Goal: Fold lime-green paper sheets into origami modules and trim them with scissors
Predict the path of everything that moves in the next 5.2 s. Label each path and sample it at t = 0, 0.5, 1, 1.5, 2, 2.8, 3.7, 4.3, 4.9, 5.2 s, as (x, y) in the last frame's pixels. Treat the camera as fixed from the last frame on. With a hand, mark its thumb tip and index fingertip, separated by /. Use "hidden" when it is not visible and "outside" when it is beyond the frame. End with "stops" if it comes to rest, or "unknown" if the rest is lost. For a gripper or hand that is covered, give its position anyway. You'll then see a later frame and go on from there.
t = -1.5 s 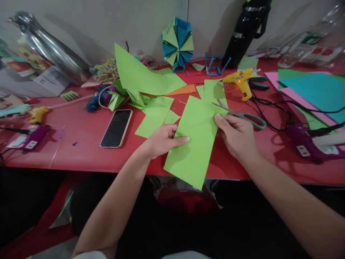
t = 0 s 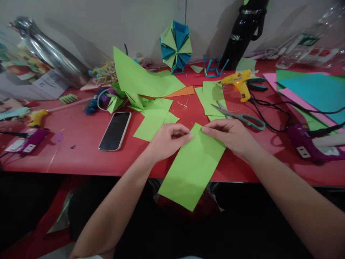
lime-green paper sheet: (192, 167) (198, 170) (201, 170) (200, 168) (196, 156) (198, 137) (180, 125) (193, 149) stops
left hand: (197, 136)/(194, 139) (194, 131)/(193, 131) (195, 133)/(192, 132) (190, 130)/(188, 129) (182, 121)/(178, 122) (170, 117)/(163, 117) (151, 111)/(145, 112) (170, 120)/(166, 119) (184, 132)/(178, 136) (187, 130)/(182, 132)
right hand: (201, 131)/(200, 132) (201, 134)/(202, 135) (201, 134)/(201, 133) (202, 130)/(201, 129) (201, 133)/(203, 134) (204, 130)/(205, 132) (208, 127)/(204, 126) (198, 137)/(209, 143) (203, 130)/(205, 136) (202, 130)/(202, 139)

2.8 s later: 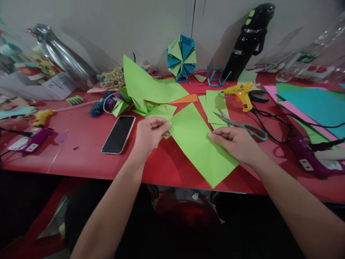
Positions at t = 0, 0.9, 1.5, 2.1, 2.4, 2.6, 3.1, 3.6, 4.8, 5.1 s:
lime-green paper sheet: (202, 145) (184, 132) (197, 157) (197, 154) (196, 156) (195, 162) (191, 168) (189, 171) (200, 151) (203, 170)
left hand: (175, 124)/(168, 123) (156, 117)/(151, 117) (175, 127)/(171, 125) (189, 139)/(183, 143) (191, 137)/(187, 139) (191, 139)/(189, 139) (190, 142)/(190, 138) (190, 143)/(189, 138) (189, 141)/(182, 134) (198, 151)/(196, 142)
right hand: (208, 138)/(208, 139) (211, 135)/(208, 134) (202, 145)/(213, 151) (207, 138)/(209, 144) (206, 138)/(206, 146) (206, 139)/(203, 142) (206, 139)/(209, 149) (206, 141)/(205, 142) (206, 139)/(205, 127) (201, 154)/(197, 145)

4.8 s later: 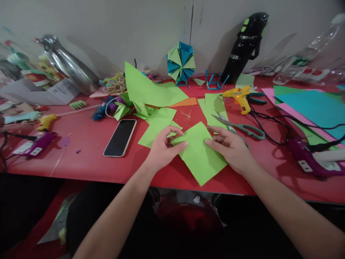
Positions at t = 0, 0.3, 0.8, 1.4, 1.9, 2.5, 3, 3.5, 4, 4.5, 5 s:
lime-green paper sheet: (200, 153) (203, 172) (203, 168) (202, 167) (201, 167) (202, 168) (202, 169) (202, 169) (200, 164) (201, 159) (199, 155)
left hand: (189, 144)/(182, 136) (198, 153)/(196, 145) (196, 148)/(193, 145) (197, 148)/(192, 145) (193, 141)/(191, 141) (184, 135)/(179, 133) (189, 141)/(184, 146) (189, 138)/(180, 149) (190, 143)/(183, 153) (187, 140)/(174, 151) (181, 140)/(175, 149)
right hand: (205, 142)/(204, 129) (201, 156)/(196, 148) (202, 155)/(202, 152) (202, 149)/(201, 151) (203, 148)/(202, 150) (203, 149)/(202, 151) (202, 151)/(202, 152) (202, 150)/(202, 152) (204, 147)/(204, 149) (206, 143)/(206, 144) (207, 141)/(206, 141)

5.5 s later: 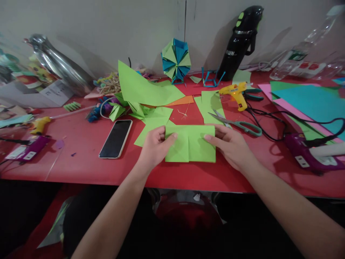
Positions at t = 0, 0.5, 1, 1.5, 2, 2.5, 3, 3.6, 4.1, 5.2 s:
lime-green paper sheet: (190, 144) (193, 142) (198, 143) (197, 150) (197, 154) (198, 150) (199, 154) (196, 157) (195, 163) (185, 147)
left hand: (181, 137)/(171, 142) (194, 140)/(192, 133) (194, 137)/(195, 133) (193, 139)/(189, 137) (194, 142)/(191, 143) (189, 145)/(195, 143) (194, 147)/(195, 147) (193, 143)/(188, 145) (194, 144)/(192, 146) (180, 133)/(177, 140)
right hand: (204, 138)/(203, 128) (206, 146)/(197, 126) (202, 146)/(197, 126) (199, 143)/(201, 142) (201, 145)/(204, 145) (208, 147)/(210, 142) (211, 146)/(213, 146) (204, 137)/(204, 138) (195, 150)/(213, 157) (207, 137)/(209, 143)

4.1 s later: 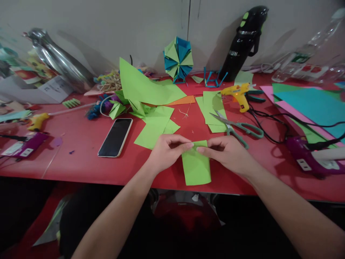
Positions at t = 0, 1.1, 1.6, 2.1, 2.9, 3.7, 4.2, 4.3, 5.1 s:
lime-green paper sheet: (196, 163) (186, 147) (195, 146) (200, 140) (201, 149) (209, 139) (209, 137) (210, 137) (209, 131)
left hand: (195, 145)/(193, 147) (182, 133)/(178, 140) (179, 127)/(188, 137) (189, 140)/(183, 131) (192, 141)/(185, 146) (190, 138)/(187, 139) (190, 139)/(183, 136) (188, 136)/(184, 136) (184, 128)/(183, 133)
right hand: (196, 151)/(215, 158) (209, 138)/(211, 144) (200, 151)/(196, 134) unknown

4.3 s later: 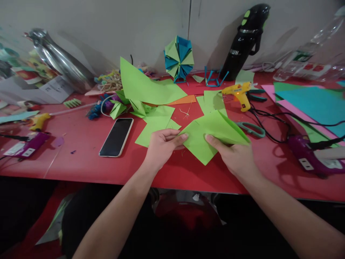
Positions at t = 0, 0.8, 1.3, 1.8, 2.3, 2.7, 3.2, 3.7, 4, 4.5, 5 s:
lime-green paper sheet: (211, 136) (210, 130) (208, 127) (206, 125) (208, 124) (203, 129) (190, 138) (185, 141) (191, 150) (200, 172) (191, 150)
left hand: (190, 135)/(185, 135) (185, 127)/(184, 132) (198, 139)/(191, 143) (202, 143)/(195, 142) (205, 145)/(196, 142) (194, 136)/(183, 146) (179, 125)/(179, 137) (186, 130)/(182, 140) (193, 137)/(190, 144) (189, 154)/(188, 157) (179, 139)/(176, 142)
right hand: (207, 137)/(208, 133) (206, 132)/(208, 129) (205, 131)/(208, 125) (204, 128)/(207, 123) (206, 127)/(208, 122) (202, 131)/(203, 125) (200, 141)/(194, 124) (185, 160)/(187, 127) (201, 136)/(201, 142) (196, 148)/(202, 157) (202, 147)/(220, 158)

